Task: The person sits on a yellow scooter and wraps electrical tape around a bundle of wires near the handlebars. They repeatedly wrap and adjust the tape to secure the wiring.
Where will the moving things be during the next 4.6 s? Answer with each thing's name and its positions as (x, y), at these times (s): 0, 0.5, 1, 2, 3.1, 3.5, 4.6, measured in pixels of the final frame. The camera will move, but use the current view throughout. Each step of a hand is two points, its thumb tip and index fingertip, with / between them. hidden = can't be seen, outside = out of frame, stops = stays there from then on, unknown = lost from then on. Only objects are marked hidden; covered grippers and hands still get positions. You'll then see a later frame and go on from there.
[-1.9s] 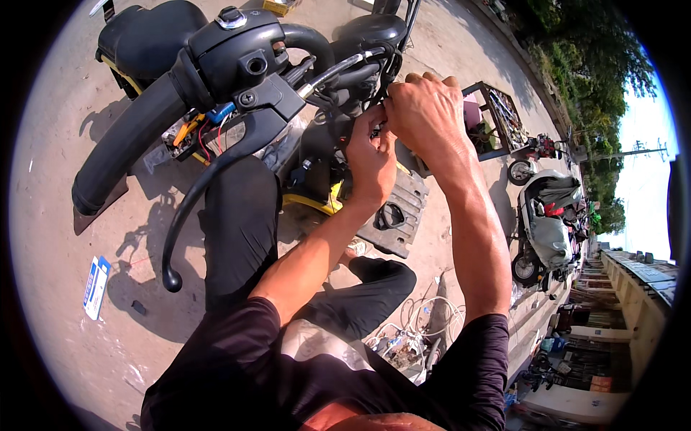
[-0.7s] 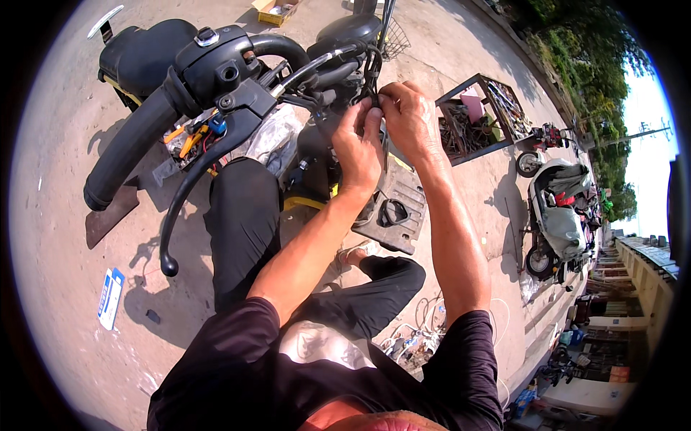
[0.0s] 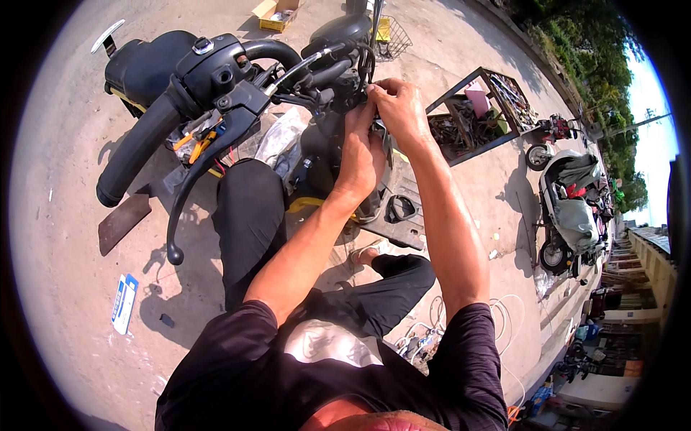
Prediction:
roll of black electrical tape: (378, 126) hidden hidden hidden hidden hidden (358, 111)
left hand: (373, 131)/(373, 96) (366, 127)/(365, 98) (361, 121)/(357, 92) (348, 108)/(350, 89) (348, 104)/(349, 94) (343, 105)/(344, 95) (362, 115)/(345, 107)
right hand: (369, 89)/(372, 91) (372, 92)/(374, 91) (368, 91)/(369, 86) (359, 93)/(356, 86) stops

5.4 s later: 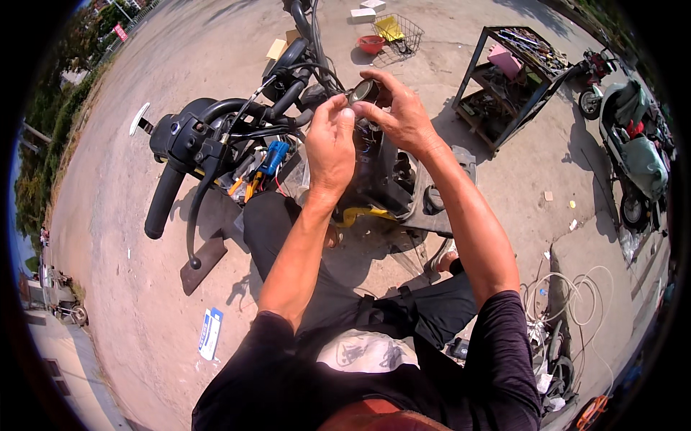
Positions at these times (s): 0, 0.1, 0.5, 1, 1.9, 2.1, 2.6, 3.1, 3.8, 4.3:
roll of black electrical tape: (364, 92) (371, 88) (369, 94) (370, 106) (361, 106) (360, 103) (359, 102) (356, 105) (357, 105) (353, 114)
left hand: (351, 111)/(346, 99) (349, 112)/(345, 101) (357, 103)/(355, 96) (359, 118)/(347, 99) (351, 124)/(344, 102) (349, 119)/(341, 99) (349, 115)/(343, 100) (344, 117)/(340, 104) (346, 121)/(335, 109) (354, 127)/(340, 115)
right hand: (359, 104)/(364, 72) (362, 93)/(370, 72) (370, 84)/(369, 79) (366, 92)/(369, 86) (358, 105)/(359, 93) (358, 104)/(361, 93) (361, 106)/(363, 92) (357, 112)/(357, 94) (359, 109)/(355, 89) (358, 107)/(356, 99)

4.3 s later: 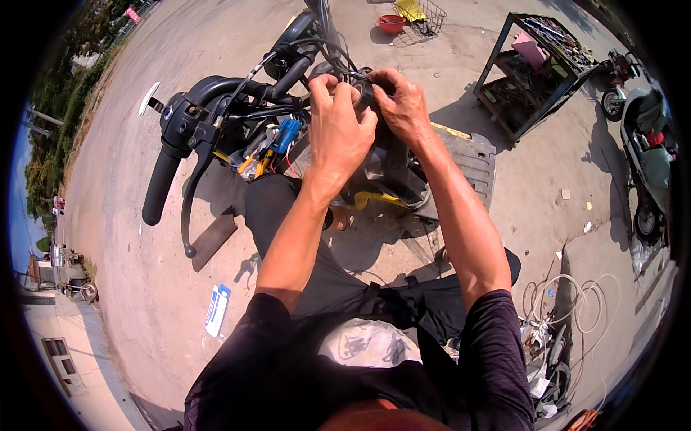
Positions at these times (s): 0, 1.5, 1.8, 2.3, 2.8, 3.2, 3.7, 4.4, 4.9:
roll of black electrical tape: (364, 94) (378, 94) (378, 92) (379, 96) (381, 91) (381, 88) (376, 91) stops
left hand: (365, 109)/(350, 95) (369, 80)/(366, 85) (360, 98)/(351, 81) (352, 110)/(358, 85) (354, 105)/(362, 91) (359, 99)/(355, 83) (362, 96)/(358, 84) (364, 98)/(348, 84) (364, 98)/(347, 85)
right hand: (370, 87)/(369, 78) (376, 80)/(389, 75) (372, 85)/(379, 81) (362, 96)/(376, 79) (372, 92)/(382, 76) (373, 88)/(381, 73) (371, 94)/(372, 75) (371, 95)/(379, 74) (370, 93)/(374, 85)

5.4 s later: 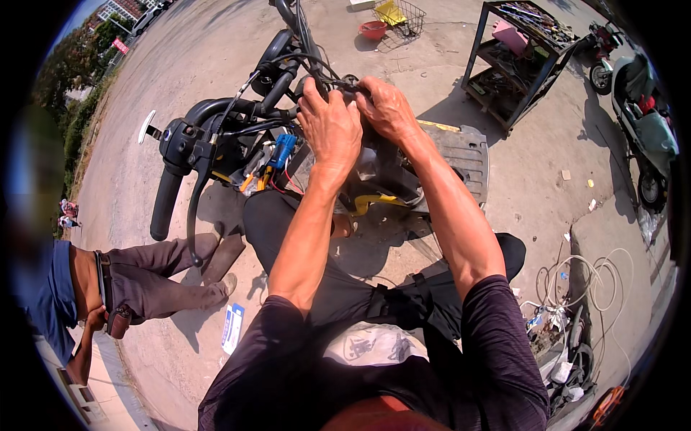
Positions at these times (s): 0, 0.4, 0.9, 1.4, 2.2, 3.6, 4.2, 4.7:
roll of black electrical tape: (360, 97) (358, 96) (366, 94) (370, 90) (373, 86) (358, 93) (374, 91) (378, 91)
left hand: (353, 104)/(336, 96) (355, 121)/(341, 107) (369, 114)/(367, 99) (346, 99)/(347, 86) (354, 94)/(342, 101) (343, 117)/(335, 94) (363, 97)/(346, 98) (362, 98)/(350, 98)
right hand: (357, 95)/(359, 88) (356, 96)/(357, 89) (361, 116)/(367, 72) (359, 101)/(371, 78) (357, 83)/(372, 76) (348, 108)/(366, 77) (373, 96)/(369, 82) (380, 102)/(379, 89)

